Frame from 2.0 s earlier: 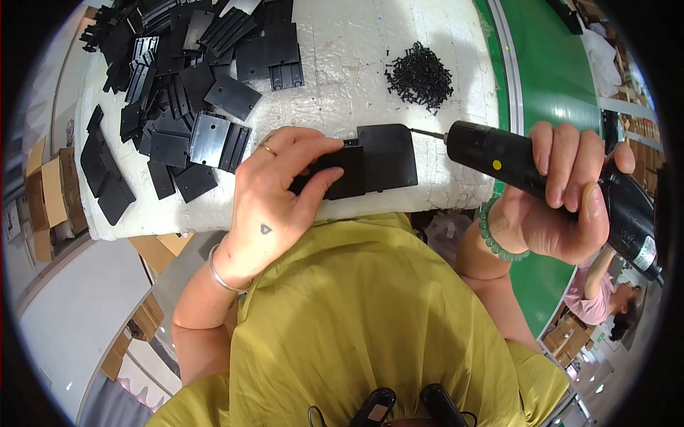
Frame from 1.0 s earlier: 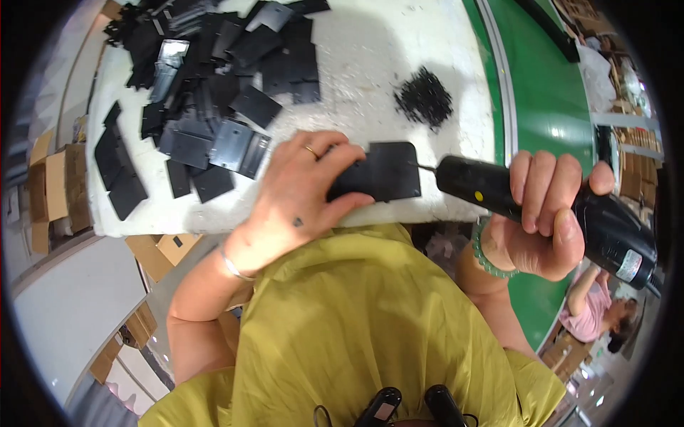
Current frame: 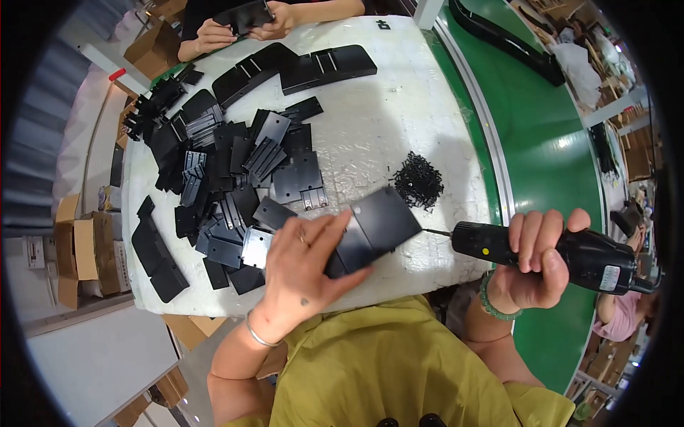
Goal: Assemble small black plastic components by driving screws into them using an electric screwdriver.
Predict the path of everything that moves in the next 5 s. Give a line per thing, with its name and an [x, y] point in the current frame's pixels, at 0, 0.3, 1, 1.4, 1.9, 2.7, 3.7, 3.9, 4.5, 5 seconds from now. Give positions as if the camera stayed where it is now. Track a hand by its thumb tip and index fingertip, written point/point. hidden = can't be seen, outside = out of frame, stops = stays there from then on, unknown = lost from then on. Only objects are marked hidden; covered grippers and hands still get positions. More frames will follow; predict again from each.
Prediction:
black electric screwdriver: [545, 252] [548, 242] [474, 279] [436, 293] [390, 291] [490, 137] [444, 318] [425, 327] [398, 347] [457, 320]
black plastic panel assembly: [351, 240] [356, 264] [366, 258] [368, 264] [369, 263] [369, 262] [369, 262] [370, 262] [376, 259] [365, 233]
left hand: [354, 268]/[346, 214] [367, 294]/[359, 233] [365, 258]/[358, 237] [369, 260]/[362, 240] [371, 260]/[363, 243] [367, 223]/[360, 198] [349, 251]/[360, 201] [364, 263]/[358, 227] [373, 262]/[361, 238] [357, 252]/[342, 217]
right hand: [552, 255]/[575, 210] [547, 242]/[568, 196] [460, 285]/[495, 216] [382, 289]/[409, 247] [367, 297]/[398, 264] [456, 129]/[465, 94] [446, 341]/[474, 305] [421, 348]/[437, 315] [371, 363]/[398, 347] [466, 337]/[493, 281]

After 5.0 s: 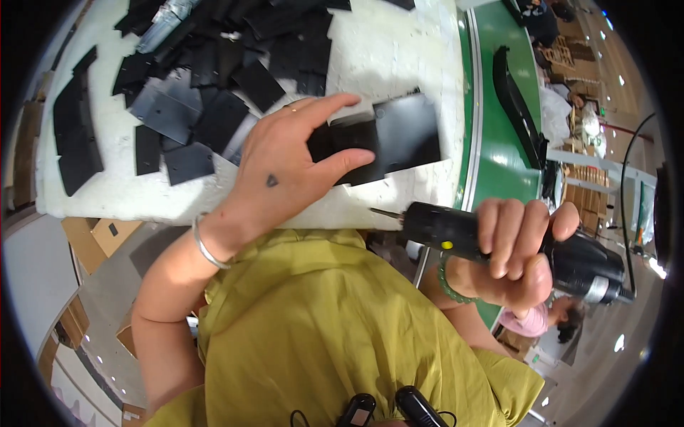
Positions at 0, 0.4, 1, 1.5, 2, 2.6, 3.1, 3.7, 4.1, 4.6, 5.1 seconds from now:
black electric screwdriver: [513, 246] [481, 183] [436, 165] [432, 165] [441, 138] [478, 220] [529, 211] [530, 185] [548, 206] [559, 218] [557, 226]
black plastic panel assembly: [358, 144] [412, 142] [344, 136] [62, 139] [190, 328] hidden hidden hidden hidden hidden hidden
black plastic panel assembly: outside outside outside outside outside outside [412, 1] [357, 172] [352, 183] stops
left hand: [363, 156]/[352, 113] [390, 134]/[405, 122] [294, 236]/[297, 200] [79, 177]/[81, 170] [146, 340]/[149, 328] outside [381, 10]/outside [350, 193]/[383, 143] [427, 165]/[438, 152] [434, 171]/[436, 151] [415, 181]/[418, 150]
right hand: [527, 261]/[554, 212] [419, 210]/[447, 135] [398, 210]/[393, 128] [423, 165]/[408, 117] [442, 133]/[423, 90] [424, 213]/[455, 171] [516, 217]/[529, 181] [528, 172]/[539, 151] [558, 211]/[575, 182] [569, 243]/[591, 212] [554, 242]/[577, 216]

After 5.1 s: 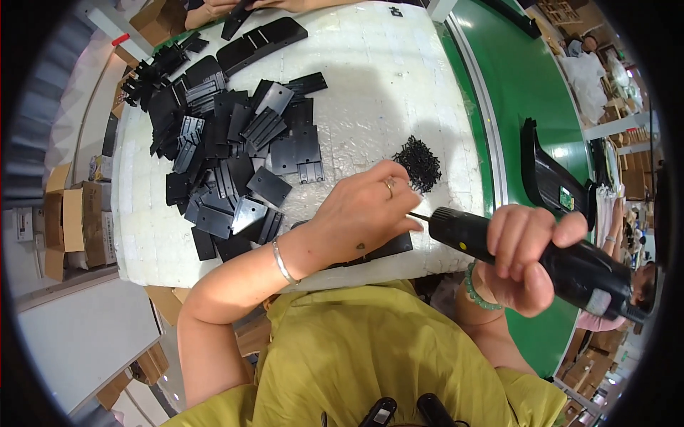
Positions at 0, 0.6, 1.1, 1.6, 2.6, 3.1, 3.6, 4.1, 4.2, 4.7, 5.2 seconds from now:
black electric screwdriver: [540, 254] [531, 227] [523, 192] [559, 258] [526, 274] [504, 274] [503, 268] [504, 266] [495, 268] [448, 258] [410, 261]
black plastic panel assembly: [358, 252] [358, 252] [358, 252] [358, 252] [358, 252] [356, 233] [361, 232] [363, 232] stops
small black plastic plate: hidden [322, 125] [71, 196] hidden hidden hidden hidden hidden hidden hidden hidden
small black cover plate with holes: hidden hidden hidden hidden [334, 222] [348, 229] [357, 230] [359, 233] [358, 230] [364, 233] [368, 236]
left hand: [411, 229]/[404, 201] [327, 145]/[324, 118] [68, 197]/[65, 198] [56, 193]/[59, 175] [332, 226]/[337, 204] [346, 227]/[351, 209] [354, 227]/[360, 210] [355, 232]/[363, 211] [352, 227]/[358, 199] [368, 240]/[355, 213] [371, 238]/[357, 214]
right hand: [535, 275]/[571, 231] [545, 213]/[559, 179] [560, 177]/[566, 151] [512, 273]/[552, 205] [545, 286]/[572, 227] [522, 285]/[551, 226] [528, 278]/[558, 211] [533, 276]/[563, 208] [521, 280]/[549, 210] [437, 255]/[440, 164] [378, 262]/[407, 222]

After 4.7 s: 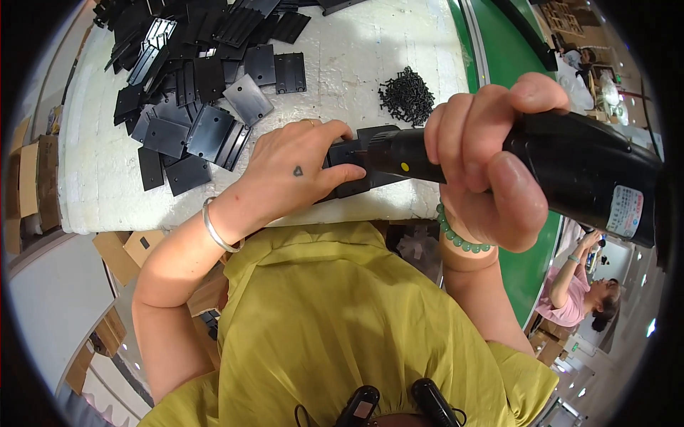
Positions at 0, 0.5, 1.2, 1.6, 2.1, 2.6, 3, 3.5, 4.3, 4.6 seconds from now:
black electric screwdriver: [518, 165] [483, 159] [467, 169] [469, 174] [522, 104] [519, 91] [525, 95] [560, 143] [511, 223] [481, 227]
small black cover plate with holes: [346, 168] [351, 171] [361, 170] [359, 172] [333, 164] [338, 173] [338, 173] [338, 173] [339, 160] [341, 160]
left hand: [355, 172]/[342, 140] [360, 170]/[344, 142] [359, 172]/[344, 148] [359, 172]/[343, 149] [351, 162]/[344, 112] [367, 118]/[365, 102] [372, 113]/[371, 95] [394, 110]/[396, 100] [332, 158]/[335, 107] [339, 175]/[330, 133]
right hand: [503, 161]/[517, 56] [433, 159]/[473, 112] [425, 193]/[479, 141] [413, 195]/[470, 160] [510, 83]/[522, 58] [490, 69]/[503, 46] [502, 75]/[516, 52] [578, 143]/[598, 109] [490, 260]/[548, 205] [446, 262]/[508, 206]

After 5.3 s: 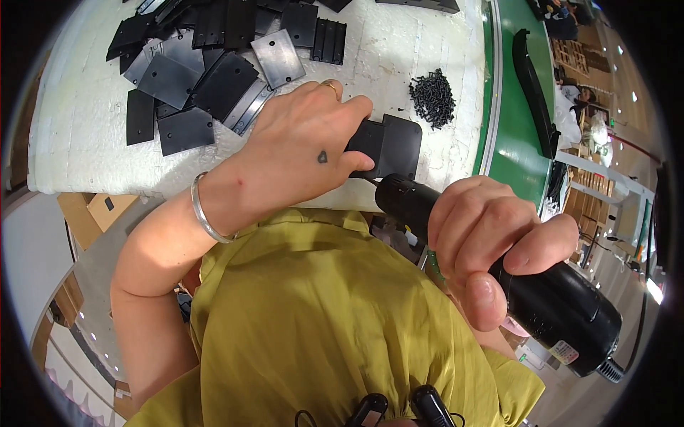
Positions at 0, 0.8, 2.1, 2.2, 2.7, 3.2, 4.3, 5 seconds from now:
black electric screwdriver: [502, 267] [558, 269] [543, 188] [541, 189] [515, 221] [532, 215] [590, 208] [595, 254]
black plastic panel assembly: [363, 145] [367, 135] [59, 109] stops
black plastic panel assembly: [419, 4] [419, 4] [419, 4] [419, 4] outside [413, 10] [355, 160] [355, 160]
left hand: [359, 160]/[359, 117] [366, 146]/[360, 100] unknown
right hand: [462, 294]/[523, 262] [554, 282]/[588, 226] [529, 170]/[542, 140] [520, 170]/[537, 143] [477, 195]/[510, 175] [501, 193]/[522, 168] [596, 209]/[618, 178] [589, 253]/[611, 231]

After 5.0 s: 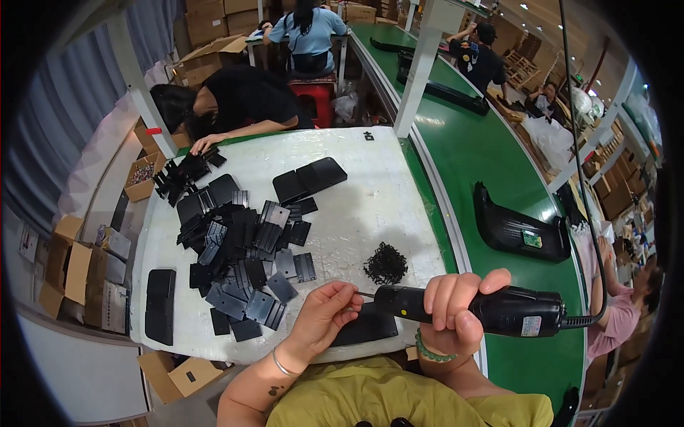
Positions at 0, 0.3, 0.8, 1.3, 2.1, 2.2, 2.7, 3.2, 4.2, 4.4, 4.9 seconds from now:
black electric screwdriver: [476, 309] [467, 327] [419, 306] [394, 315] [364, 322] [362, 324] [356, 322] [389, 304] [440, 266] [440, 269] [417, 296]
left hand: [345, 288]/[353, 288] [343, 296]/[353, 298] [326, 308]/[323, 289] [354, 329]/[351, 312] [353, 326]/[353, 313] [352, 326]/[352, 313] [352, 328]/[355, 311] [353, 328]/[353, 312] [365, 270]/[365, 263] [365, 272]/[366, 265] [355, 295]/[363, 274]
right hand: [462, 315]/[489, 278] [453, 340]/[489, 306] [422, 309]/[428, 260] [377, 319]/[384, 277] [349, 330]/[360, 302] [353, 331]/[358, 298] [353, 334]/[358, 308] [390, 301]/[392, 273] [445, 256]/[458, 216] [451, 260]/[463, 218] [431, 306]/[433, 270]

